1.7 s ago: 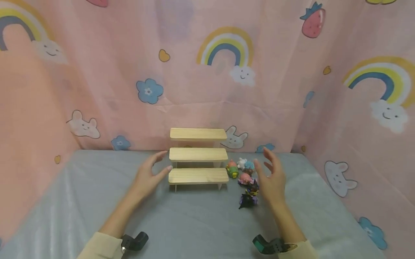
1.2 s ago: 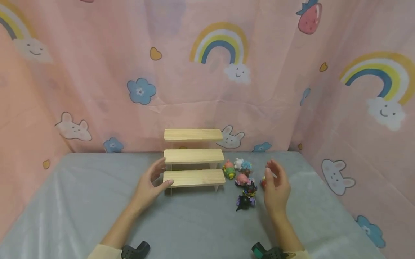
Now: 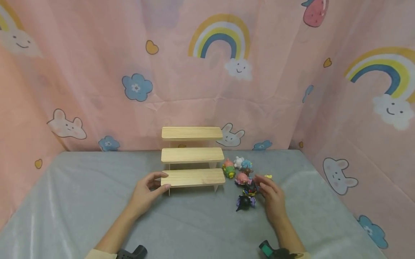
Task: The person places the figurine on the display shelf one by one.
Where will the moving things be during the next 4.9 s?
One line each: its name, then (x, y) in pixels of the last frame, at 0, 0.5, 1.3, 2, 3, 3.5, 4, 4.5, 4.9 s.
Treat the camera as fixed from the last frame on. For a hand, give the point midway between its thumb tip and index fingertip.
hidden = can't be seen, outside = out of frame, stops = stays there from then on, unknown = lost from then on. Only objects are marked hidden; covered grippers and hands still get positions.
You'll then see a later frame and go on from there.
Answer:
yellow figurine with black pointed ears: (251, 189) (251, 189) (250, 186) (249, 187) (251, 187) (254, 185) (249, 181) (232, 175) (212, 171)
right hand: (264, 178) (257, 182) (256, 182) (254, 185) (258, 181) (263, 177) (260, 175) (242, 171) (219, 167)

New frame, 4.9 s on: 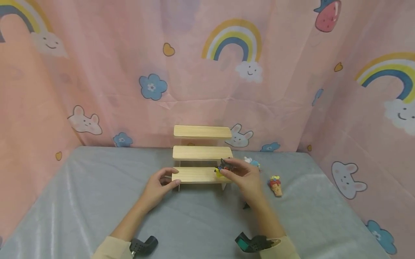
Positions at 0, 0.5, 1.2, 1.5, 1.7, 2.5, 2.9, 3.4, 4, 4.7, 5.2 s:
yellow figurine with black pointed ears: (222, 169) (205, 171) (196, 168) (192, 166) (190, 166) stops
right hand: (229, 166) (208, 169) (198, 166) (195, 164) (193, 164) (192, 165) (192, 165) (193, 166) (198, 162) (219, 167) (251, 185)

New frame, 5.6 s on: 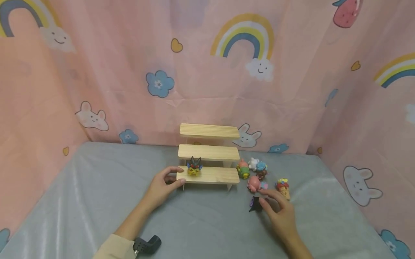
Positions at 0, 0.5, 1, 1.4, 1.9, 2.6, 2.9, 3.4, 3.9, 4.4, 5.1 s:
black and purple figurine with bow: (257, 204) (261, 203) (261, 202) (263, 194) (268, 196) (269, 194) (271, 194) (272, 195) (270, 195) stops
right hand: (264, 195) (258, 200) (258, 199) (265, 192) (265, 194) (274, 188) (277, 188) (276, 188) (275, 188) (270, 190) (268, 191)

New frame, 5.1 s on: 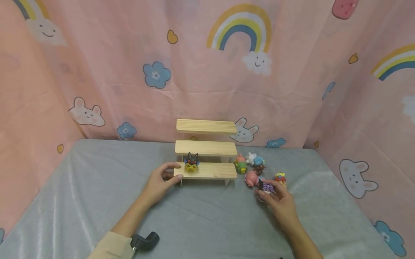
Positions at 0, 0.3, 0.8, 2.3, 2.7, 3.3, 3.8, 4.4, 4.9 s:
black and purple figurine with bow: (266, 189) (263, 184) (246, 166) (218, 165) (215, 165) (208, 164) stops
right hand: (265, 186) (261, 180) (245, 164) (223, 163) (219, 164) (212, 163) (216, 162) (218, 159) (241, 156)

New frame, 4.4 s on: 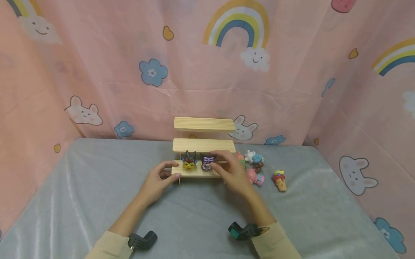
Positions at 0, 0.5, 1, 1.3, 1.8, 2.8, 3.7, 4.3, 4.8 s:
pink figurine: (255, 177) (255, 177) (255, 177) (255, 177) (255, 177) (250, 176) (252, 170) (253, 164) (253, 162)
right hand: (217, 158) (240, 154) (260, 156) (264, 158) (256, 168) (250, 177) (255, 163) (254, 159) (255, 157)

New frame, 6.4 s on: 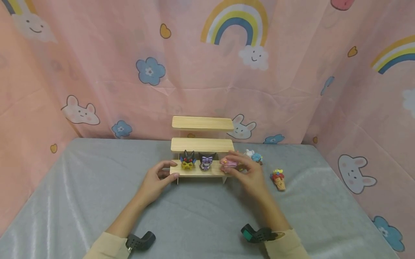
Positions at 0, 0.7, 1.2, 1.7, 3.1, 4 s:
ice cream cone figurine: (278, 180) (278, 180) (278, 180) (278, 180) (278, 178) (273, 166)
right hand: (231, 163) (228, 161) (226, 161) (229, 159) (280, 172) (275, 161)

